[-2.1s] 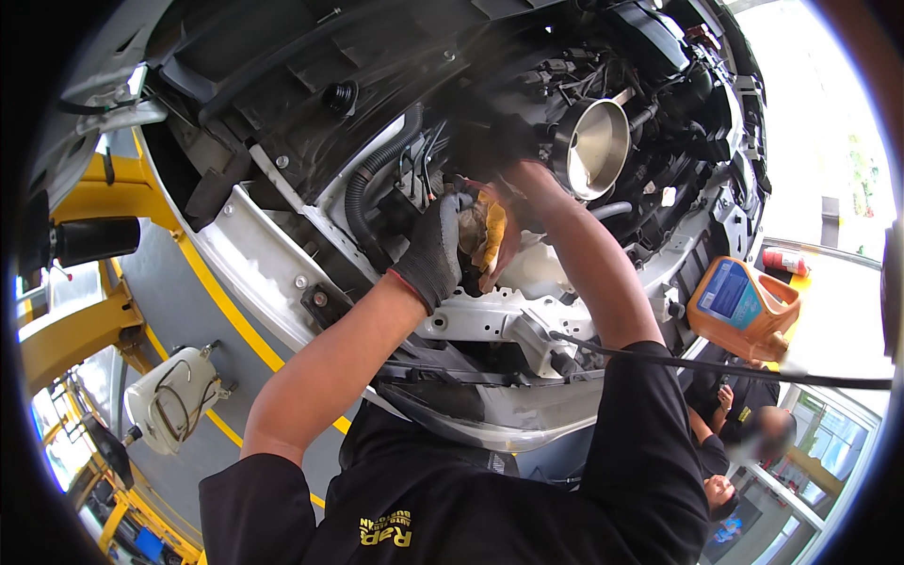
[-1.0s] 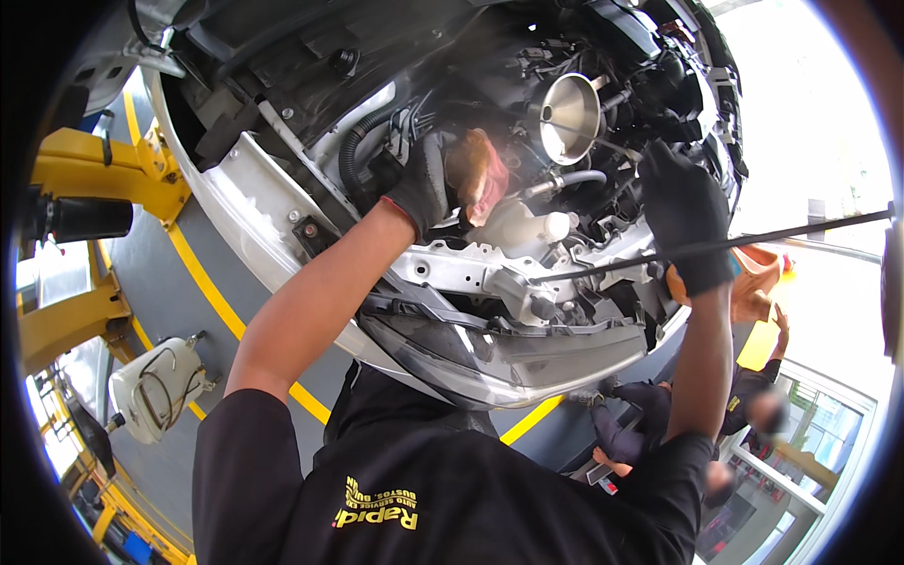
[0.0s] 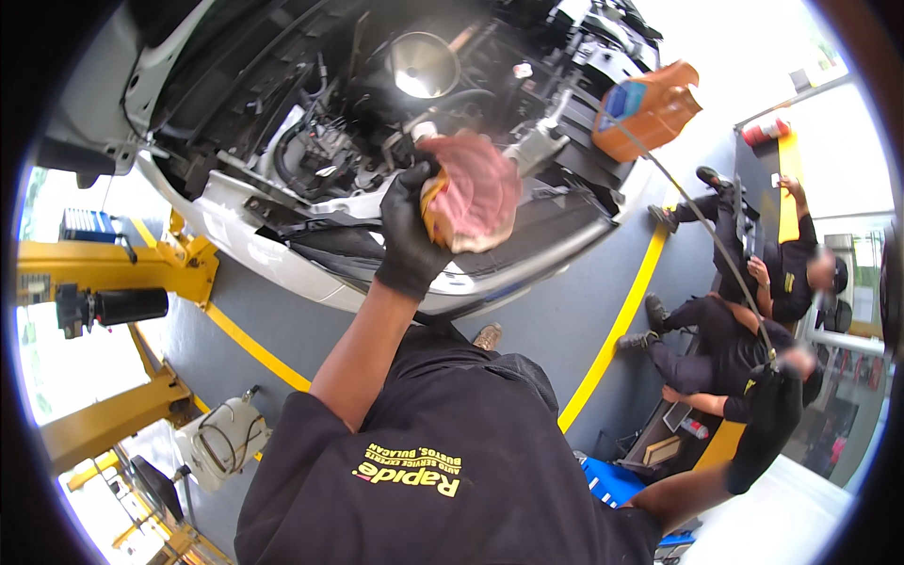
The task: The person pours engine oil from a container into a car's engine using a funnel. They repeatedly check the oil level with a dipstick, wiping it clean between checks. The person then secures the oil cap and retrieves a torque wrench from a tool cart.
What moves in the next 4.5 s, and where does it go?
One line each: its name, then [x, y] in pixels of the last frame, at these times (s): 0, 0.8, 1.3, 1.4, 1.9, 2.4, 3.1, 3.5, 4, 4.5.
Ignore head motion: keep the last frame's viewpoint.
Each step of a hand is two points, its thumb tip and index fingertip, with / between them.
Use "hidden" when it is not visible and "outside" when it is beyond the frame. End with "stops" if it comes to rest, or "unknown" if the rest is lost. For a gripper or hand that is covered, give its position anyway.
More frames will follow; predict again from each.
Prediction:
pink and yellow rag: [469, 192] [550, 227] [540, 261] [540, 266] [542, 273] [348, 185] [380, 119] [407, 133] [417, 138] [410, 129]
long metal oil dipstick: [688, 201] [618, 352] [598, 399] [594, 400] [598, 399] [547, 366] [513, 149] [456, 127] [448, 113] [410, 71]
left hand: [414, 166]/[437, 152] [508, 224]/[523, 211] [497, 263]/[516, 251] [499, 267]/[519, 255] [530, 300]/[525, 241] [314, 159]/[330, 152] [355, 77]/[378, 92] [388, 98]/[399, 107] stops
right hand: [774, 371]/[773, 365] [701, 502]/[691, 503] [682, 532]/[672, 542] [681, 539]/[669, 551] [670, 556]/outside [690, 512]/[682, 514] [647, 244]/[652, 230] [563, 179]/[567, 170] [542, 151]/[546, 140] [477, 65]/[477, 56]

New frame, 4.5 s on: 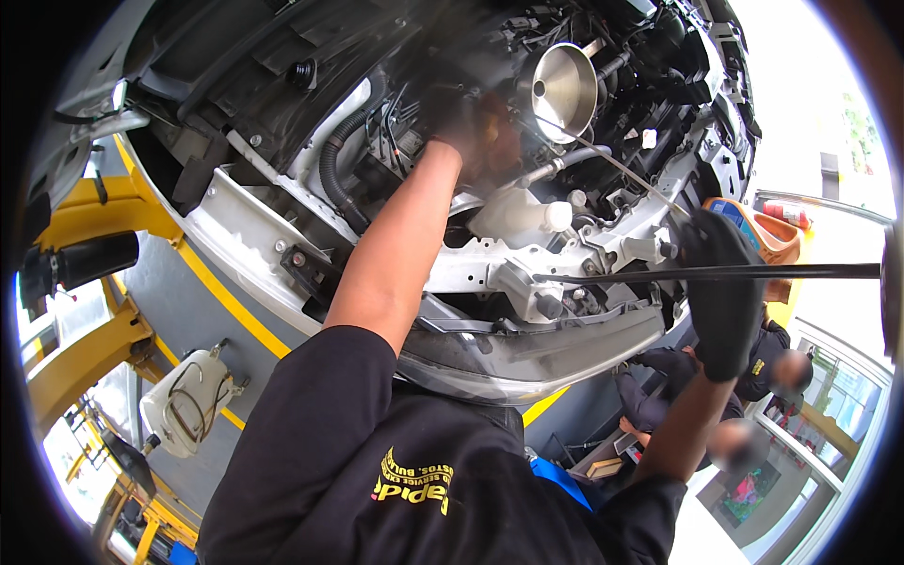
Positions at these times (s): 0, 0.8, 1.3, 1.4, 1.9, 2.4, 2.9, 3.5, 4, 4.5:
pink and yellow rag: [493, 138] [497, 149] [496, 185] [496, 189] [476, 154] [395, 208] [613, 387] [654, 330] [671, 302] [591, 362]
orange engine oil jug: [760, 243] [760, 243] [760, 243] [760, 243] [760, 243] [747, 257] [736, 249] [759, 239] [733, 237] [717, 228]
orange jug cap: [781, 283] [781, 283] [781, 283] [781, 283] [781, 283] [782, 281] hidden hidden [673, 276] [673, 276]
left hand: [478, 94]/[487, 105] [478, 99]/[489, 104] [481, 114]/[490, 120] [481, 117]/[489, 123] [490, 117]/[494, 130] [390, 133]/[401, 116] [632, 378]/[635, 348] [765, 302]/[791, 264] [706, 268]/[699, 241] [609, 324]/[605, 311]
right hand: [693, 231]/[700, 221] [501, 103]/[504, 100] [432, 83]/[432, 69] [432, 86]/[432, 74] [713, 225]/[719, 212] [776, 280]/[786, 269] [768, 276]/[779, 251] [684, 296]/[699, 280] [701, 285]/[706, 281] [752, 219]/[751, 197]

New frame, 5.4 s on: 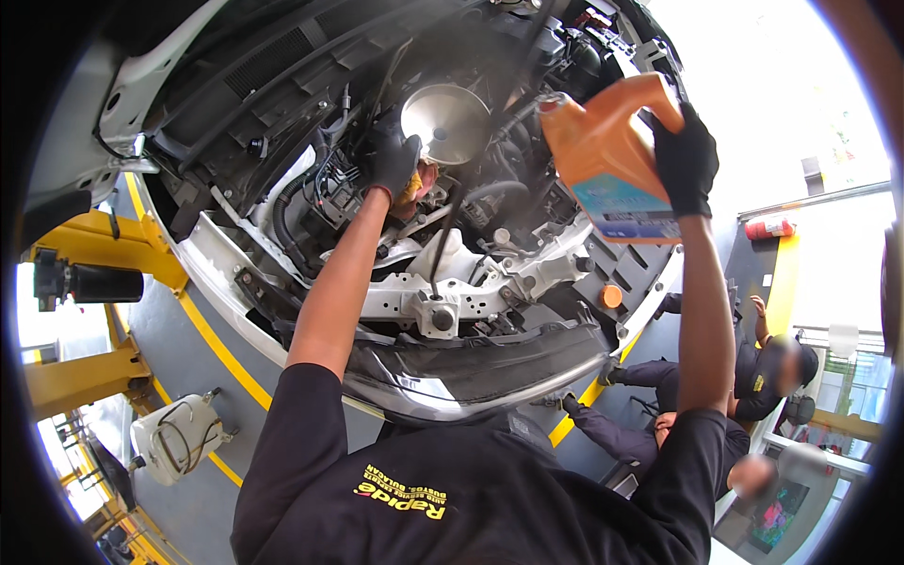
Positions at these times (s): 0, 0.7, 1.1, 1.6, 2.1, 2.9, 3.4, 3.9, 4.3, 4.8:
pink and yellow rag: [418, 184] [413, 166] [410, 164] [410, 166] [412, 166] [410, 167] [416, 177] [411, 183] [413, 180] [393, 179]
orange engine oil jug: [616, 158] [559, 125] [556, 124] [557, 124] [557, 127] [539, 133] [558, 141] [677, 187] [691, 224] [672, 237]
steel funnel with handle: [445, 124] [450, 123] [445, 122] [444, 122] [444, 123] [441, 122] [446, 124] [438, 120] [433, 119] [409, 115]
left hand: [417, 140]/[411, 130] [411, 123]/[409, 107] [409, 119]/[409, 112] [408, 119]/[410, 116] [411, 123]/[412, 112] [409, 123]/[412, 118] [411, 132]/[409, 117] [402, 134]/[401, 131] [401, 138]/[408, 140] [396, 142]/[394, 145]
right hand: [659, 115]/[669, 114] [555, 70]/[548, 47] [545, 71]/[540, 54] [540, 72]/[538, 59] [547, 71]/[546, 60] [555, 85]/[561, 73] [602, 110]/[618, 116] [723, 200]/[723, 199] [723, 252]/[722, 252] [692, 254]/[700, 275]

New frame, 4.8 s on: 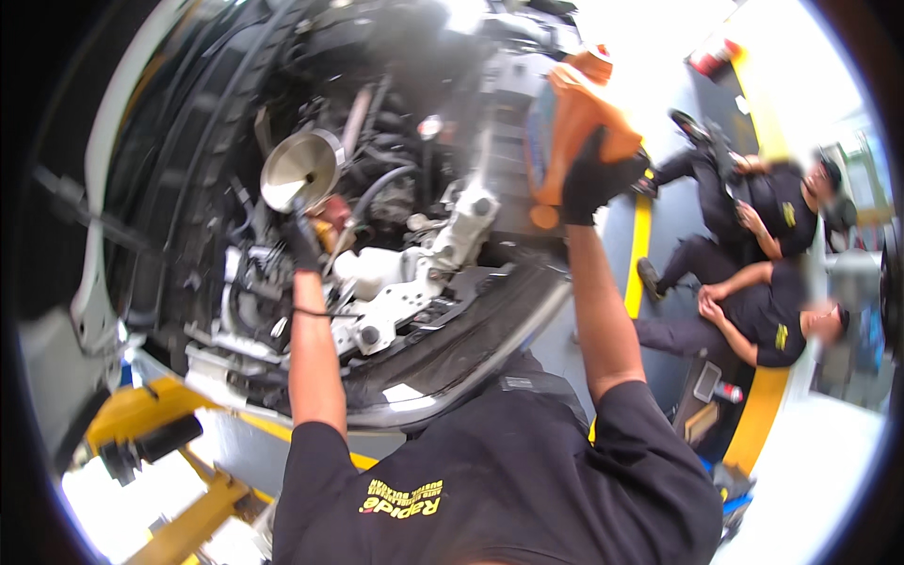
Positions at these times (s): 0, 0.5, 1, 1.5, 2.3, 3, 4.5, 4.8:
pink and yellow rag: [331, 222] [352, 217] [342, 224] [321, 237] [317, 367] [325, 358] [393, 372] [432, 300]
long metal oil dipstick: hidden hidden hidden hidden hidden hidden [386, 223] [408, 235]
orange engine oil jug: [576, 127] [596, 134] stops
steel funnel with handle: [302, 171] [327, 161] stops
left hand: [313, 194]/[317, 194] [320, 185]/[337, 198] [309, 190]/[319, 202] [280, 222]/[294, 219] [278, 385]/[278, 361] [283, 373]/[290, 353] [333, 380]/[362, 341] [369, 308]/[395, 289]
right hand: [611, 131]/[639, 148] [605, 165]/[640, 163] [634, 203]/[665, 197] [586, 244]/[604, 232] [315, 225]/[318, 217] [323, 208]/[323, 198] [465, 238]/[477, 232] [516, 256]/[525, 248]

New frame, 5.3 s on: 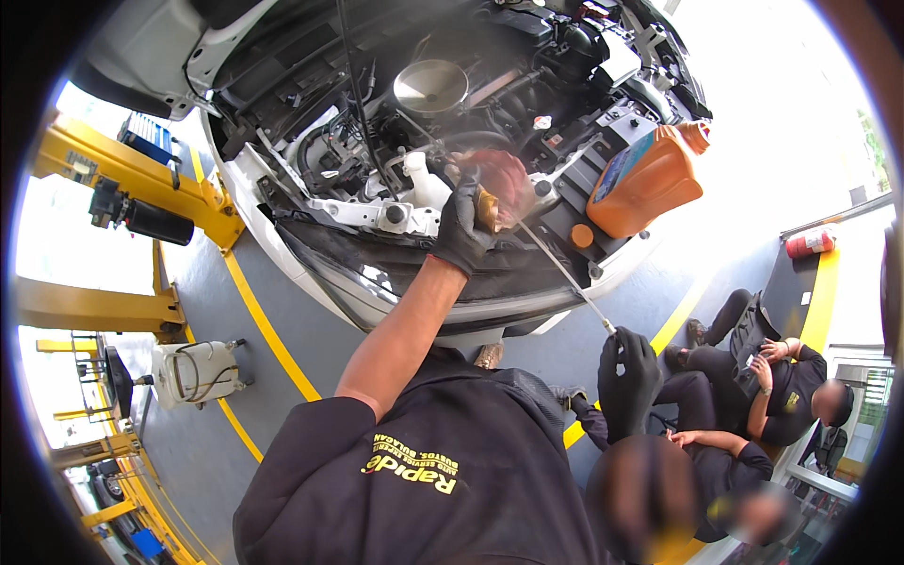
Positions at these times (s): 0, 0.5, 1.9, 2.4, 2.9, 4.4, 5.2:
pink and yellow rag: [494, 186] [497, 182] [460, 158] [451, 151] [459, 243] [433, 165] [434, 162]
long metal oil dipstick: [537, 240] [537, 255] [531, 278] [536, 286] [496, 239] [458, 156] [442, 126]
left hand: [471, 166]/[486, 167] [477, 163]/[487, 155] [417, 118]/[430, 108] [409, 114]/[427, 111] [447, 208]/[463, 201] [431, 149]/[430, 155] [427, 135]/[429, 139]
right hand: [615, 342]/[617, 336] [623, 396]/[627, 390] [620, 421]/[628, 418] [624, 441]/[632, 437] [570, 402]/[578, 398] [526, 215]/[531, 206] [479, 151]/[488, 151]

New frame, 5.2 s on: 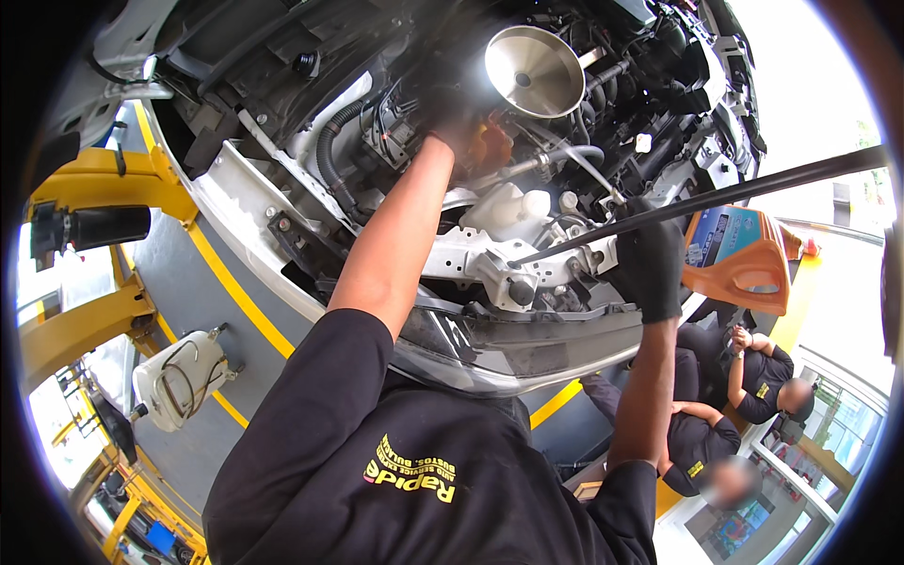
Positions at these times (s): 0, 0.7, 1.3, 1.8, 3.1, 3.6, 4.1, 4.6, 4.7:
pink and yellow rag: [487, 145] [483, 143] [487, 146] [477, 119] [457, 133] [449, 126] [472, 126] [505, 143] [507, 143]
long metal oil dipstick: [568, 153] [543, 142] hidden hidden hidden hidden hidden hidden hidden
steel funnel with handle: [534, 72] [534, 72] [534, 72] [552, 88] [528, 70] [538, 80] [555, 91] stops
left hand: [481, 109]/[481, 114] [472, 88]/[477, 93] [498, 114]/[504, 112] [466, 87]/[464, 86] [444, 113]/[443, 103] [442, 81]/[444, 93] [464, 83]/[468, 94] [499, 94]/[502, 107] [502, 95]/[503, 110]
right hand: [623, 216]/[631, 218] [565, 157]/[575, 166] [510, 122]/[524, 113] [540, 140]/[533, 122] [548, 127]/[551, 86] [550, 131]/[573, 95] [566, 139]/[591, 108] [571, 136]/[595, 105] [563, 140]/[580, 107]

